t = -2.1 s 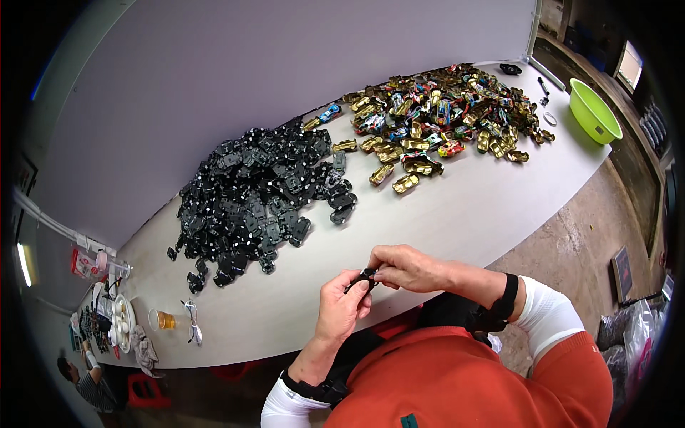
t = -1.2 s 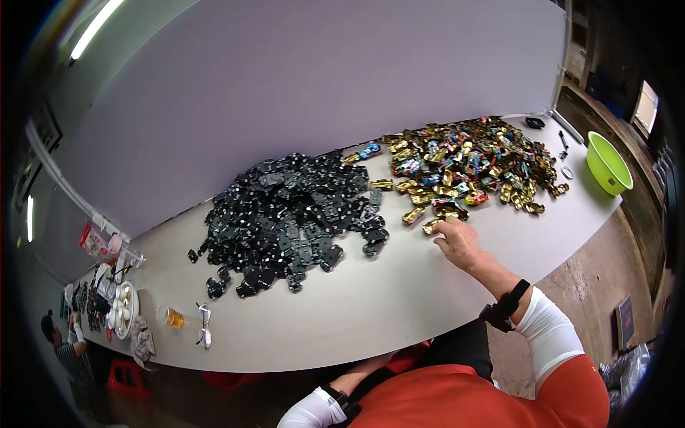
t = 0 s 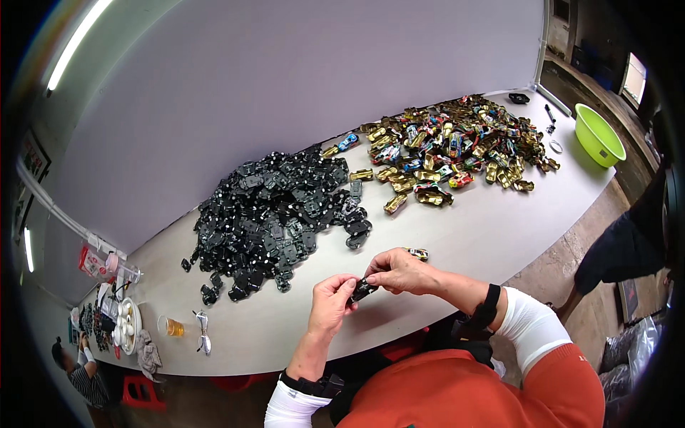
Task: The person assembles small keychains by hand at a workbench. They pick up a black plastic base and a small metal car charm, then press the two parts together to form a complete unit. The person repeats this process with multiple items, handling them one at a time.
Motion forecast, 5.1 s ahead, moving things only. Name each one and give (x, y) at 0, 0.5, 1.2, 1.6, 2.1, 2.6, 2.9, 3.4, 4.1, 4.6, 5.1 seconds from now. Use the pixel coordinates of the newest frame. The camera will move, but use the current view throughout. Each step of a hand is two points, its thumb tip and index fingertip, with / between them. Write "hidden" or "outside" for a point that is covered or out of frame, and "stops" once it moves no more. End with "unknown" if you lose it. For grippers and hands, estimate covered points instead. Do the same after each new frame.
gold car shell with black and yellow markings: (417, 255) (417, 255) (374, 283) (362, 294) (350, 304) (347, 312) (350, 315) (347, 320) (355, 318) (351, 288) (353, 276)
black plastic car base: (362, 289) (374, 320) (335, 306) (337, 304) (340, 306) (342, 314) (344, 316) (338, 321) (345, 318) (348, 294) (352, 282)
small black-handled screwdriver: hidden hidden (399, 278) (388, 290) (381, 304) hidden hidden hidden hidden (381, 286) (388, 272)
left hand: (352, 281)/(359, 282) (371, 323)/(380, 310) (337, 315)/(336, 291) (349, 315)/(338, 289) (360, 319)/(348, 293) (362, 324)/(350, 300) (367, 326)/(357, 300) (356, 335)/(352, 300) (367, 329)/(357, 299) (360, 297)/(351, 282) (366, 285)/(350, 272)
right hand: (371, 282)/(369, 282) (385, 303)/(379, 296) (380, 290)/(381, 280) (370, 307)/(375, 294) (364, 317)/(363, 298) (367, 325)/(348, 309) (381, 326)/(355, 315) (369, 336)/(360, 320) (376, 330)/(357, 309) (365, 299)/(362, 280) (373, 280)/(365, 270)

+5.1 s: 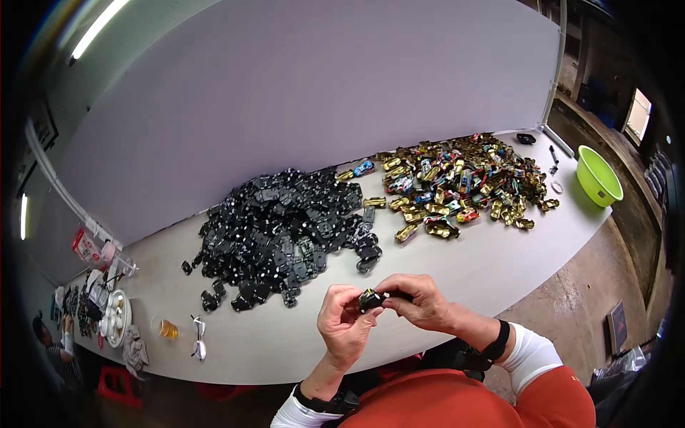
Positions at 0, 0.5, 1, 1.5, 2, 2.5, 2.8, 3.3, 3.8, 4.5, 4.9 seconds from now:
gold car shell with black and yellow markings: (369, 297) (365, 316) (348, 302) (365, 324) (368, 324) (363, 326) (364, 326) (373, 332) (364, 319) (357, 312) (359, 311)
black plastic car base: (370, 303) (364, 320) (349, 307) (361, 326) (362, 326) (359, 328) (362, 328) (369, 335) (365, 324) (355, 313) (359, 313)
small black-handled screwdriver: (398, 295) (393, 310) (373, 311) (398, 324) (401, 326) (400, 326) (399, 327) (398, 327) (400, 321) (378, 315) (390, 304)
left hand: (378, 306)/(364, 294) (377, 317)/(366, 303) (358, 310)/(341, 287) (371, 335)/(357, 304) (363, 341)/(358, 300) (365, 345)/(361, 303) (369, 344)/(365, 303) (378, 351)/(370, 308) (367, 328)/(350, 313) (342, 301)/(349, 306) (361, 305)/(357, 308)
right hand: (383, 302)/(378, 293) (377, 317)/(372, 306) (366, 319)/(366, 304) (370, 341)/(366, 310) (373, 338)/(371, 310) (370, 342)/(362, 325) (372, 341)/(365, 326) (371, 347)/(375, 316) (375, 335)/(372, 315) (379, 318)/(371, 311) (378, 314)/(379, 312)

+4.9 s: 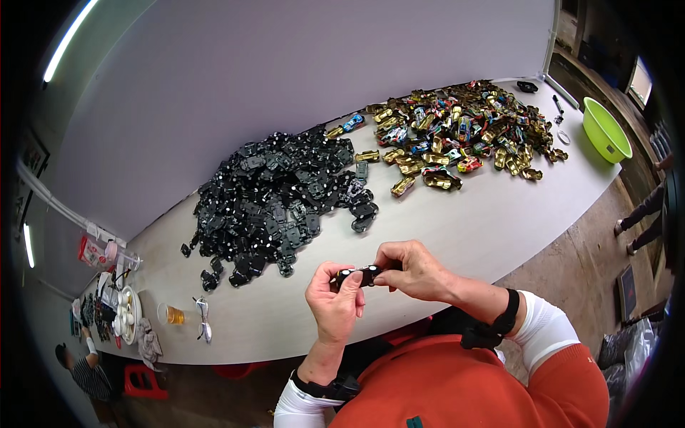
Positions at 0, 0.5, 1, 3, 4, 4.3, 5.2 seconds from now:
gold car shell with black and yellow markings: (355, 276) (356, 269) (363, 276) (369, 289) hidden hidden hidden
black plastic car base: (355, 278) (356, 270) (362, 280) (367, 291) hidden hidden hidden
left hand: (355, 270)/(353, 273) (352, 260)/(349, 264) (366, 278)/(367, 269) (370, 292)/(375, 288) (372, 346)/(369, 333) outside/(408, 372) unknown
right hand: (376, 278)/(377, 276) (372, 270)/(374, 268) (377, 265)/(378, 266) (383, 283)/(384, 283) (403, 261)/(404, 263) (413, 262)/(413, 264) (410, 256)/(407, 257)

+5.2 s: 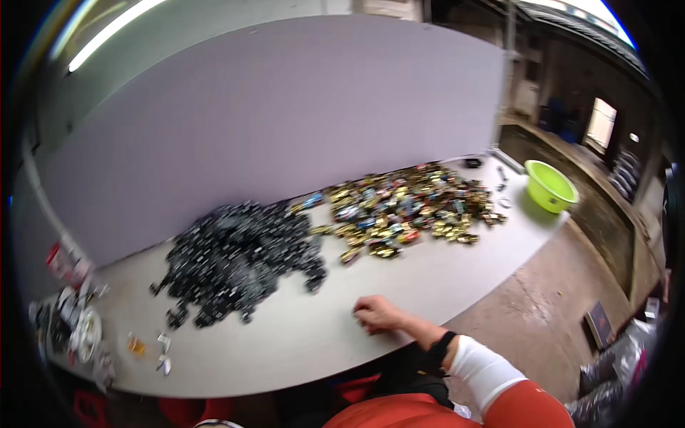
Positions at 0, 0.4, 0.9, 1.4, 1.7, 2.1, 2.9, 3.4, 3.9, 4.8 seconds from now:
black plastic car base: (314, 284) (314, 284) (314, 284) (314, 284) (314, 284) (314, 284) (314, 284) (314, 284) (314, 284) (299, 301)
right hand: (359, 313)/(357, 314) (372, 302)/(372, 303) (375, 300)/(377, 300) (380, 301)/(383, 302) (389, 304)/(393, 305) (370, 309)/(372, 312) (361, 310)/(362, 313) (359, 308)/(360, 311) (361, 305)/(360, 306) (338, 293)/(336, 281)

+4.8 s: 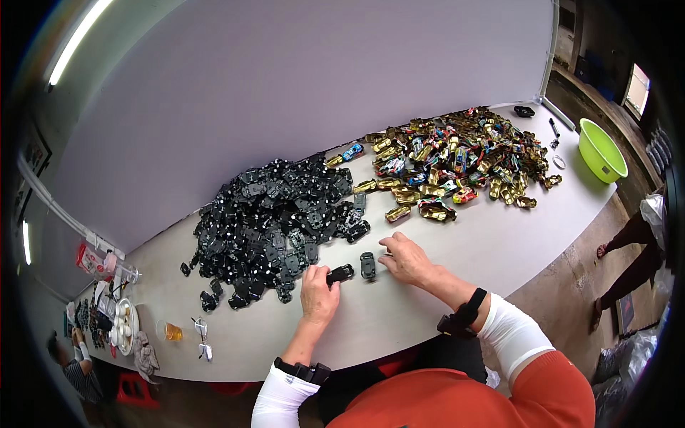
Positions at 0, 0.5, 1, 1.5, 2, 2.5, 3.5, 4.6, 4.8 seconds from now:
black plastic car base: (368, 266) (369, 261) (349, 277) (355, 294) (365, 294) (350, 305) (354, 311) (343, 305) (349, 312)
red, white and gold car shell: (398, 214) (398, 214) (398, 214) (392, 251) (397, 254) (393, 252) (360, 309) (351, 299) (357, 306)
small black-handled screwdriver: hidden (396, 276) hidden hidden hidden hidden (385, 314) (379, 310) (376, 316)
left hand: (337, 283)/(328, 270) (360, 282)/(359, 272) (343, 278)/(348, 264) (351, 292)/(355, 281) (359, 295)/(362, 281) (343, 310)/(344, 290) (360, 319)/(350, 298) (333, 304)/(336, 300) (339, 305)/(340, 304)
right hand: (383, 263)/(381, 248) (383, 257)/(381, 268) (394, 247)/(395, 246) (393, 242)/(393, 244) (412, 242)/(416, 241) (393, 263)/(394, 248) (370, 318)/(355, 301) (379, 310)/(364, 297) (377, 315)/(363, 301)

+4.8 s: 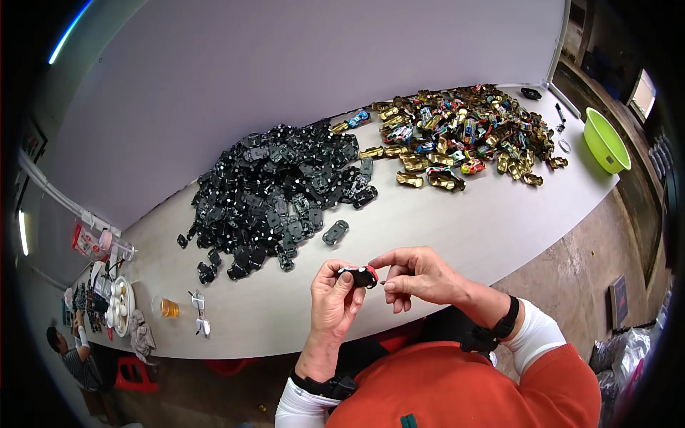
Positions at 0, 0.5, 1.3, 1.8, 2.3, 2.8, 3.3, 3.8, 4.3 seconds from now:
black plastic car base: (356, 278) (360, 279) (357, 279) (370, 277) (371, 292) (374, 291) (380, 309) hidden hidden
red, white and gold car shell: (365, 273) (368, 275) (364, 274) (372, 271) (379, 288) (380, 287) (388, 306) hidden hidden
small black-handled screwdriver: (385, 282) (386, 286) (385, 286) (394, 285) (397, 287) (405, 277) hidden hidden hidden
left hand: (346, 271)/(347, 270) (351, 273)/(350, 272) (353, 272)/(344, 273) (367, 272)/(361, 260) (377, 293)/(382, 286) (379, 291)/(383, 287) (385, 310)/(391, 306) (391, 317)/(389, 310) (341, 307)/(346, 298)
right hand: (387, 282)/(371, 267) (386, 286)/(378, 279) (385, 284)/(378, 281) (382, 289)/(382, 294) (394, 292)/(392, 288) (393, 291)/(391, 289) (405, 275)/(399, 280) (398, 250)/(399, 248) (351, 235)/(349, 234)

